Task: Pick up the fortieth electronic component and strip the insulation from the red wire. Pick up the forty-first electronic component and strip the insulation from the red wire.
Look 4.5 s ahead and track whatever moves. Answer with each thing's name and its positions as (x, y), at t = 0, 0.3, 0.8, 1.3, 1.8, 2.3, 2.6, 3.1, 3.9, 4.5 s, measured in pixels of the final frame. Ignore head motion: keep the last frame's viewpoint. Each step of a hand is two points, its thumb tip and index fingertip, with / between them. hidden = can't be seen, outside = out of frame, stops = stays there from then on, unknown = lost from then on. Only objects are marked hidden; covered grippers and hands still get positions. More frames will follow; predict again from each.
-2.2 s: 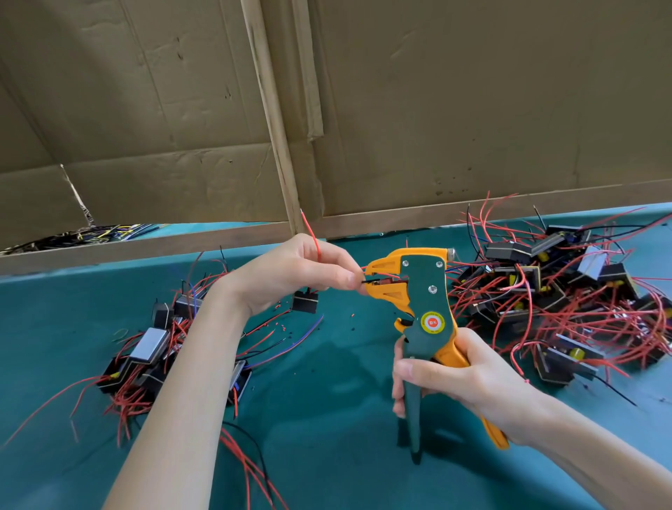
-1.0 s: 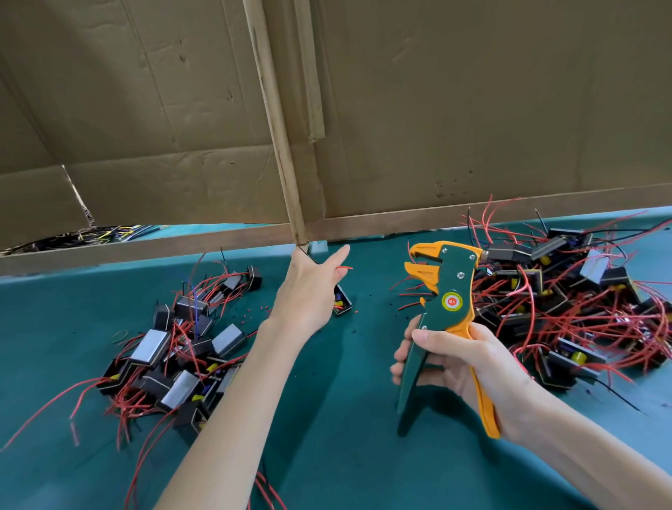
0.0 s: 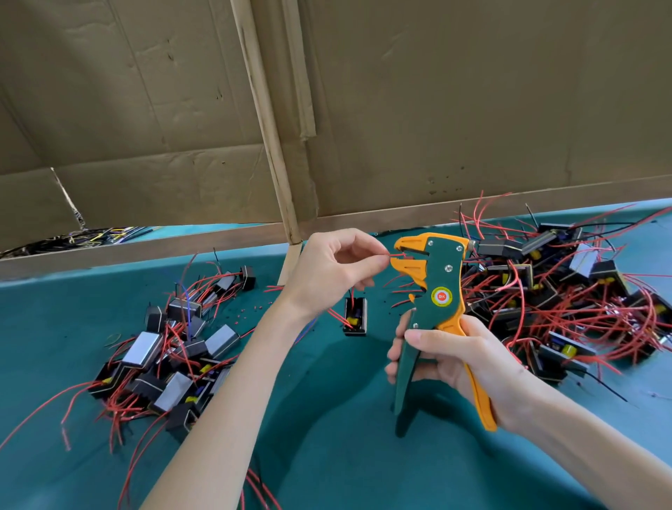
green and orange wire stripper: (441, 299) (437, 303) (434, 311) (439, 314) (434, 304) (437, 303) (461, 290) (502, 268) (447, 297) (459, 290)
black module with red wires: (355, 317) (338, 310) (319, 305) (318, 302) (336, 292) (531, 214) (510, 231) hidden hidden hidden
black module with red wires: (247, 279) (247, 279) (247, 279) (247, 279) (247, 279) (247, 279) (247, 279) (247, 279) (248, 281) (359, 303)
left hand: (386, 261)/(387, 259) (380, 263)/(380, 264) (370, 271)/(373, 267) (371, 272)/(373, 269) (351, 239)/(355, 245) (504, 174)/(511, 163) (465, 199)/(449, 164) (219, 231)/(235, 228) (251, 302)/(255, 291) (332, 293)/(341, 286)
right hand: (403, 339)/(392, 334) (402, 347)/(390, 338) (394, 350)/(389, 349) (393, 351)/(403, 366) (393, 344)/(388, 346) (398, 340)/(386, 338) (424, 301)/(411, 306) (464, 268)/(455, 283) (410, 311)/(399, 332) (423, 304)/(408, 318)

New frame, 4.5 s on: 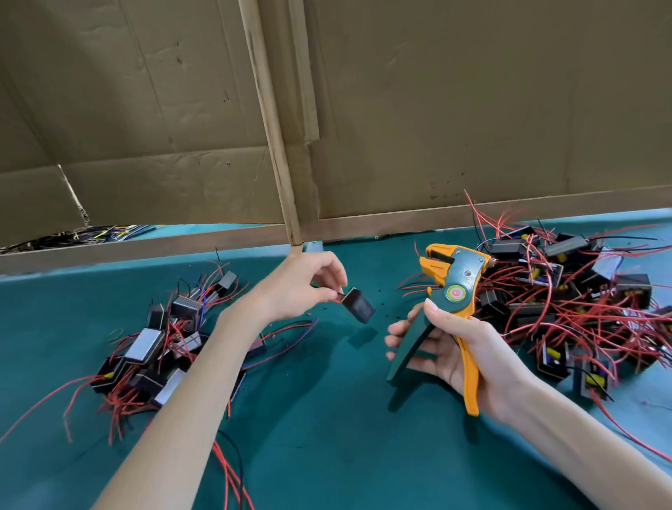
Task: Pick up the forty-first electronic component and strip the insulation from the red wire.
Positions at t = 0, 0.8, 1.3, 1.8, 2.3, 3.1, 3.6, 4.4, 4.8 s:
green and orange wire stripper: (455, 294) (452, 296) (453, 297) (451, 299) (441, 302) (434, 313) (434, 317) (430, 328) (447, 312)
black module with red wires: (358, 305) (319, 300) (326, 299) (325, 300) (330, 276) hidden hidden hidden (322, 312)
left hand: (332, 295)/(340, 287) (297, 274)/(321, 280) (308, 278)/(314, 278) (316, 278)/(327, 271) (324, 242)/(322, 234) (376, 269)/(377, 269) (370, 278)/(372, 278) (363, 289)/(364, 287) (365, 267)/(360, 277)
right hand: (419, 307)/(405, 321) (416, 310)/(404, 324) (415, 311)/(403, 325) (413, 314)/(402, 328) (403, 323)/(395, 336) (398, 343)/(387, 348) (391, 356)/(386, 354) (393, 372)/(394, 371) (382, 358)/(414, 368)

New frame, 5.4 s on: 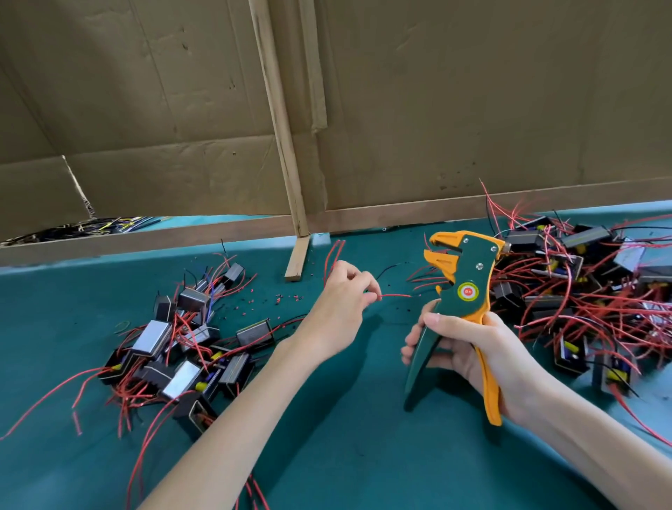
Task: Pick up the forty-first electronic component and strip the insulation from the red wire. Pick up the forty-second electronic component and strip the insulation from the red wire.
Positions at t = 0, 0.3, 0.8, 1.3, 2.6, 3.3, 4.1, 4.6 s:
green and orange wire stripper: (468, 293) (476, 287) (456, 300) (451, 309) (452, 319) (439, 325) (460, 305) (472, 295)
black module with red wires: (343, 306) (347, 307) (353, 308) (339, 301) (327, 295) (360, 292) (410, 292) (410, 292)
left hand: (369, 291)/(376, 297) (382, 291)/(383, 295) (365, 252)/(379, 252) (394, 261)/(392, 262) (382, 274)/(382, 279) (365, 243)/(374, 241) (343, 252)/(362, 241) (272, 316)/(258, 316)
right hand: (416, 328)/(415, 325) (431, 315)/(423, 318) (412, 334)/(410, 336) (407, 348)/(404, 345) (403, 355)/(415, 362) (401, 359)/(398, 364) (414, 330)/(412, 334) (424, 318)/(418, 321)

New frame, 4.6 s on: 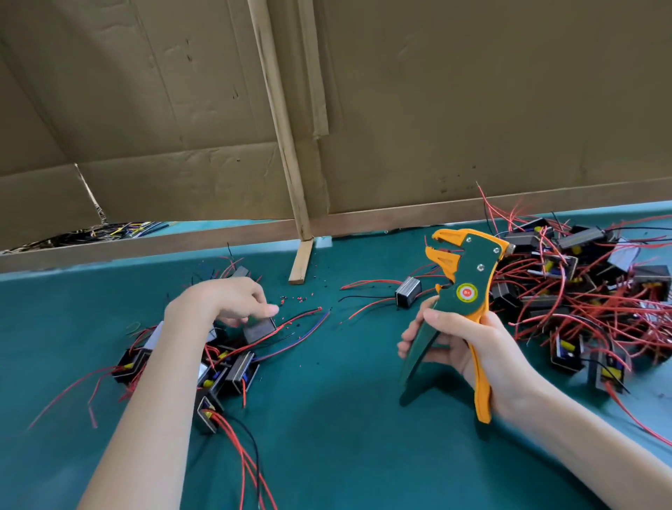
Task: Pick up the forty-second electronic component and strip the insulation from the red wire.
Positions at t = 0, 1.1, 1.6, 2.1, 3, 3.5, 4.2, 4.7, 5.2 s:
green and orange wire stripper: (466, 294) (452, 299) (446, 306) (446, 311) (468, 298) (449, 303) (446, 309) (441, 315) (442, 320)
black module with red wires: (259, 330) (333, 296) (341, 296) (340, 296) (350, 306) (349, 292) (334, 293) (335, 299) (325, 299)
left hand: (276, 316)/(263, 317) (351, 263)/(365, 258) (372, 259)/(382, 260) (387, 265)/(387, 269) (381, 260)/(378, 274) (365, 258)/(389, 249) (372, 265)/(379, 259) (379, 275)/(384, 274) (378, 279)/(380, 277)
right hand: (421, 318)/(415, 320) (413, 330)/(408, 335) (406, 338)/(402, 340) (402, 343)/(400, 344) (411, 327)/(437, 356) (406, 336)/(404, 340) (402, 342)/(399, 344) (400, 353)/(399, 353) (400, 355)/(403, 360)

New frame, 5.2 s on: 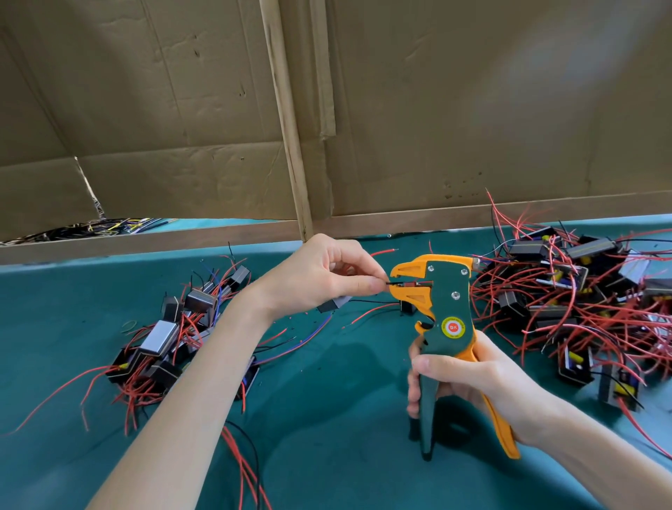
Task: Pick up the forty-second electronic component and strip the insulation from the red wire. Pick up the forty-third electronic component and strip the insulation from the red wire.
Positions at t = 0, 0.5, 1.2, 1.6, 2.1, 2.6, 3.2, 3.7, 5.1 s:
green and orange wire stripper: (453, 328) (460, 314) (479, 291) (474, 293) (473, 295) (469, 295) (444, 309) (447, 311) (461, 315)
black module with red wires: (334, 303) (351, 309) (434, 274) (424, 281) (424, 281) (424, 281) hidden hidden hidden
black module with red and blue wires: hidden hidden (241, 375) (241, 375) (245, 384) (347, 278) (347, 252) (355, 251) (365, 253)
left hand: (387, 284)/(389, 282) (387, 279)/(391, 283) (414, 268)/(437, 267) (312, 327)/(308, 322) (259, 368)/(250, 353) (344, 284)/(351, 286) (367, 268)/(366, 245) (384, 264)/(377, 242) (391, 276)/(392, 246)
right hand: (409, 363)/(411, 368) (412, 347)/(422, 360) (454, 301)/(436, 303) (451, 305)/(427, 309) (450, 303)/(429, 310) (444, 308)/(423, 307) (416, 328)/(401, 329) (419, 331)/(400, 330) (412, 348)/(423, 358)

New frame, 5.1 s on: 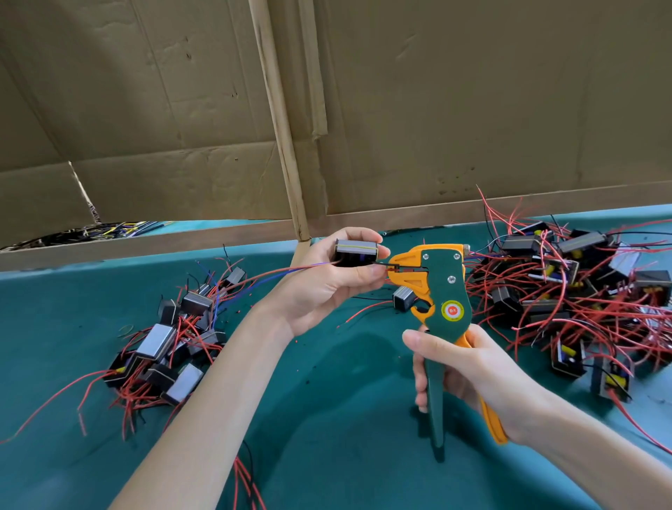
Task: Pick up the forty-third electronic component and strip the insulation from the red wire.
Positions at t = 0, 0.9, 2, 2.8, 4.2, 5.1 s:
green and orange wire stripper: (452, 311) (451, 308) (451, 308) (446, 315) (468, 297) (488, 283)
black module with red and blue wires: (356, 251) (349, 243) (357, 252) (355, 261) (355, 261) (435, 276)
left hand: (383, 274)/(383, 244) (374, 257)/(379, 231) (377, 271)/(387, 250) (373, 285)/(387, 266) (364, 265)/(367, 256) (418, 276)/(423, 275)
right hand: (404, 345)/(415, 355) (406, 338)/(400, 340) (406, 342)/(401, 337) (405, 353)/(401, 349) (419, 325)/(410, 327) (450, 299)/(434, 297)

